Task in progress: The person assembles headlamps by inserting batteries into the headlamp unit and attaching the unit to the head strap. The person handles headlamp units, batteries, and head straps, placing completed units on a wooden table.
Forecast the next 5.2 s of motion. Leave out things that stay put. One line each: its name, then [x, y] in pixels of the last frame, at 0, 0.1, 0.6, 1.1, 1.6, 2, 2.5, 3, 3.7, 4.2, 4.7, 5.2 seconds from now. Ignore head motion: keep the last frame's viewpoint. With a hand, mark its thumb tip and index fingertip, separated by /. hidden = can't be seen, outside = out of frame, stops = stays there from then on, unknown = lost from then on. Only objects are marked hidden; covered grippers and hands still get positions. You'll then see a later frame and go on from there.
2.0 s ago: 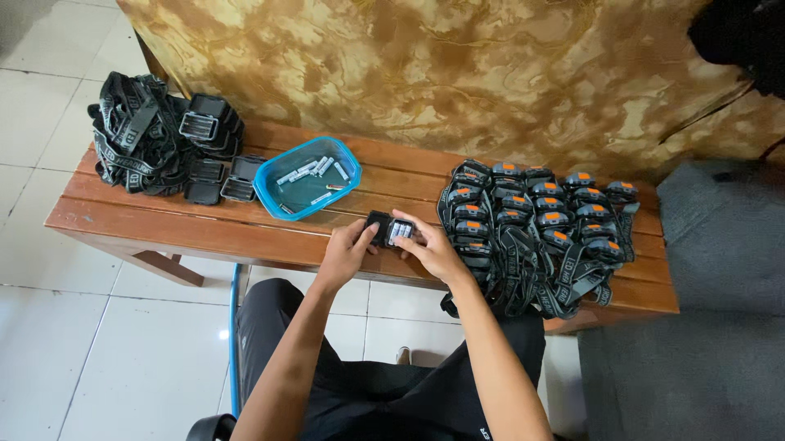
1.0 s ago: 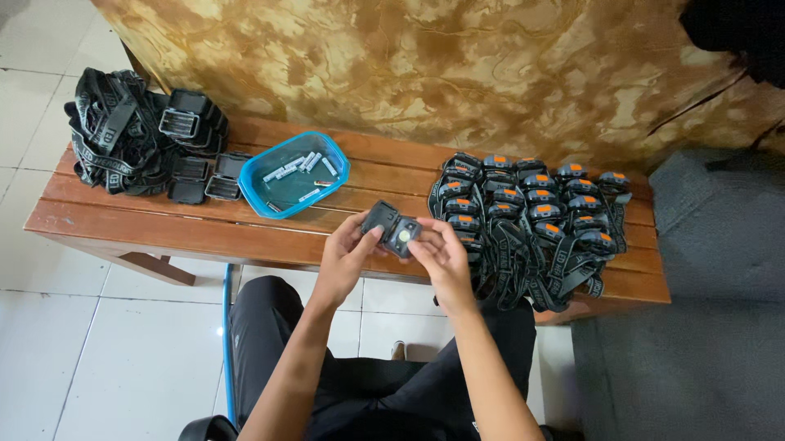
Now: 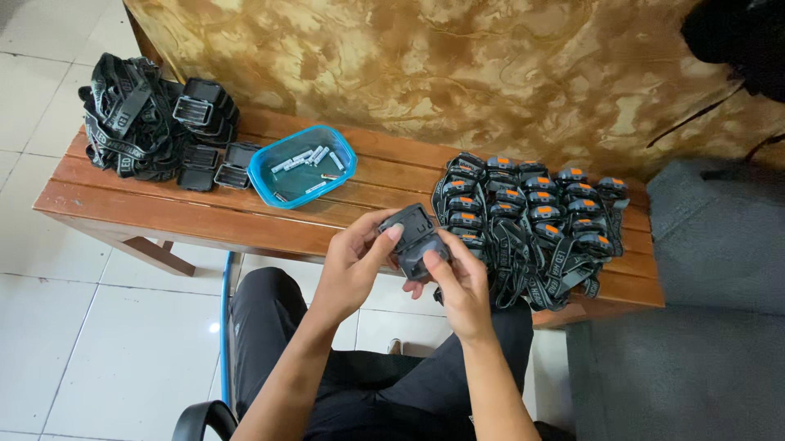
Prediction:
gray headlamp unit with orange button: [413, 241] [412, 242] [416, 257] [413, 253] [408, 247] [407, 248] [410, 243] [404, 246] [412, 246] [404, 242] [403, 247] [417, 277]
left hand: [399, 230]/[408, 212] [395, 229]/[404, 211] [400, 243]/[427, 223] [393, 240]/[424, 230] [404, 249]/[410, 255] [402, 246]/[410, 255] [408, 233]/[419, 221] [389, 227]/[412, 228] [383, 232]/[411, 249] [417, 256]/[401, 221] [415, 258]/[408, 224] [424, 303]/[424, 257]
right hand: [432, 254]/[424, 231] [430, 257]/[422, 230] [401, 278]/[417, 252] [407, 270]/[427, 236] [408, 262]/[430, 244] [398, 264]/[414, 234] [399, 251]/[413, 233] [407, 263]/[413, 234] [440, 248]/[425, 237] [428, 262]/[421, 245] [416, 269]/[424, 235] [413, 294]/[424, 252]

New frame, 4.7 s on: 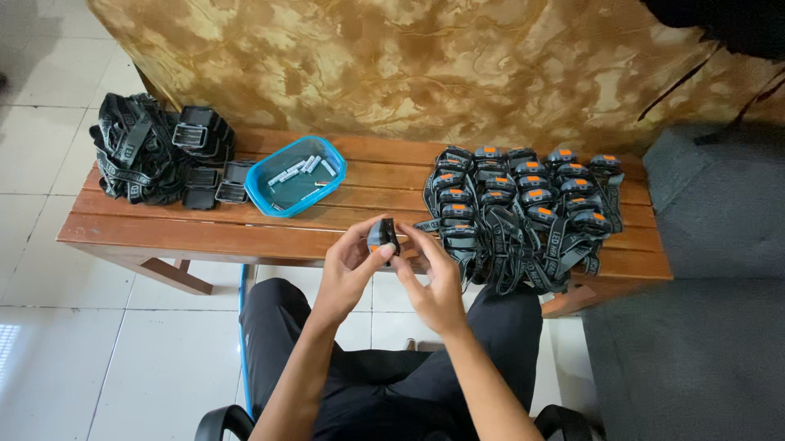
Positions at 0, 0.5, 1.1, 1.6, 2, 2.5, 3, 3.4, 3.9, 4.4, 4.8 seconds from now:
gray headlamp unit with orange button: [383, 238] [394, 263] [392, 259] [390, 248] [392, 248] [374, 200] stops
black and gray head strap: hidden hidden hidden hidden hidden hidden hidden [101, 161] [89, 119] [66, 49] [164, 60]
left hand: [395, 247]/[388, 216] [403, 287]/[396, 243] [382, 260]/[392, 242] [397, 267]/[377, 242] [396, 264]/[374, 242] [360, 261]/[339, 235] [330, 243]/[328, 245] [108, 166]/[88, 155] [83, 120]/[79, 122] [34, 17]/[49, 7] [164, 47]/outside
right hand: [397, 257]/[401, 225] [395, 281]/[400, 240] [410, 275]/[402, 251] [398, 281]/[401, 242] [377, 274]/[388, 227] [362, 212]/[378, 185] [366, 222]/[380, 195] [367, 224]/[378, 197] [370, 225]/[380, 199] [371, 226]/[379, 201] [376, 227]/[384, 202]

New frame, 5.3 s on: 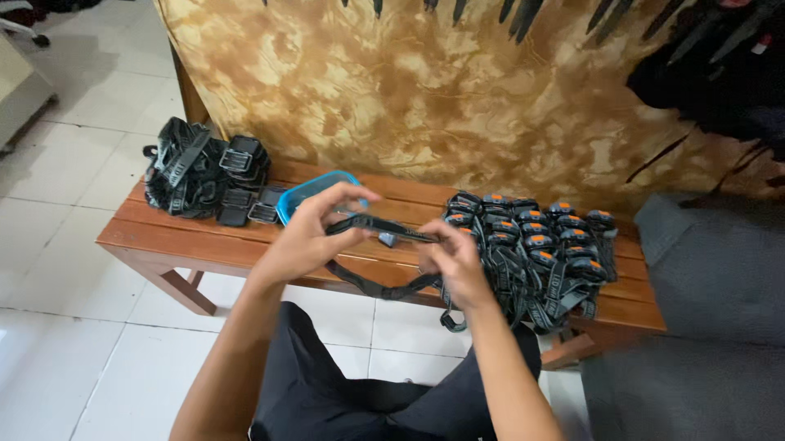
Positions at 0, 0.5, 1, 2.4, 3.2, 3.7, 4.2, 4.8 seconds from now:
black and gray head strap: [384, 245] [417, 275] [417, 296] [416, 301] [408, 300] [416, 301] [421, 298] [419, 312]
left hand: [374, 233]/[378, 191] [392, 299]/[384, 259] [399, 280]/[405, 285] [427, 312]/[428, 282] [416, 313]/[418, 280] [423, 316]/[426, 285] [424, 315]/[427, 280] [419, 330]/[423, 294]
right hand: [421, 247]/[417, 234] [424, 270]/[427, 252] [433, 305]/[426, 268] [436, 288]/[445, 300] [427, 290]/[425, 299] [436, 296]/[435, 306] [464, 289]/[466, 302] [454, 301]/[457, 314]

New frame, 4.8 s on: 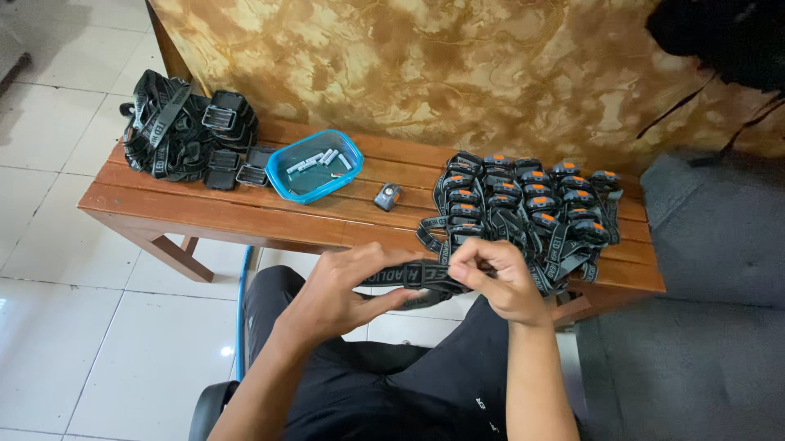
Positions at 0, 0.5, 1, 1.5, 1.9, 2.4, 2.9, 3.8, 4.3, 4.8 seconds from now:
black and gray head strap: [415, 277] [410, 266] [411, 255] [407, 268] [408, 270] [411, 275] [416, 272] [402, 260] [408, 269] [410, 276]
left hand: [415, 295]/[419, 258] [434, 289]/[431, 247] [424, 272]/[416, 239] [421, 286]/[418, 253] [426, 287]/[425, 253] [418, 291]/[418, 256] [423, 290]/[425, 255] [418, 270]/[410, 242] [424, 291]/[418, 256] [416, 292]/[411, 256]
right hand: [453, 266]/[455, 279] [424, 262]/[431, 279] [445, 247]/[445, 264] [431, 263]/[438, 283] [428, 267]/[415, 272] [440, 269]/[446, 289] [442, 263]/[449, 283] [433, 266]/[416, 259] [427, 271]/[424, 277] [446, 275]/[451, 289]

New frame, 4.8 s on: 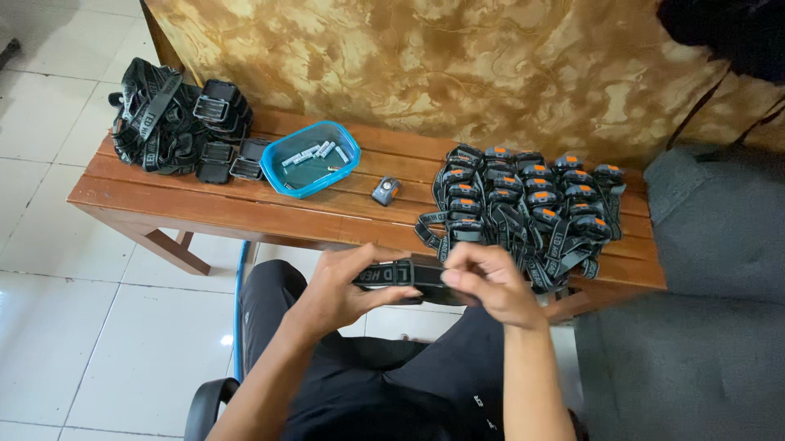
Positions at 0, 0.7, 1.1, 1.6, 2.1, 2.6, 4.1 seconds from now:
black and gray head strap: [407, 276] [406, 277] [401, 260] [389, 254] [427, 260] [407, 268] [400, 292]
left hand: [414, 293]/[408, 255] [419, 294]/[413, 258] [402, 248]/[403, 227] [320, 223]/[331, 227] [383, 251]/[373, 267] [324, 236]/[334, 244] [374, 276]/[375, 292]
right hand: [445, 275]/[450, 289] [438, 274]/[447, 292] [416, 283]/[413, 268] [432, 293]/[431, 279] [455, 266]/[475, 269] [464, 278]/[485, 272] [426, 315]/[422, 309]

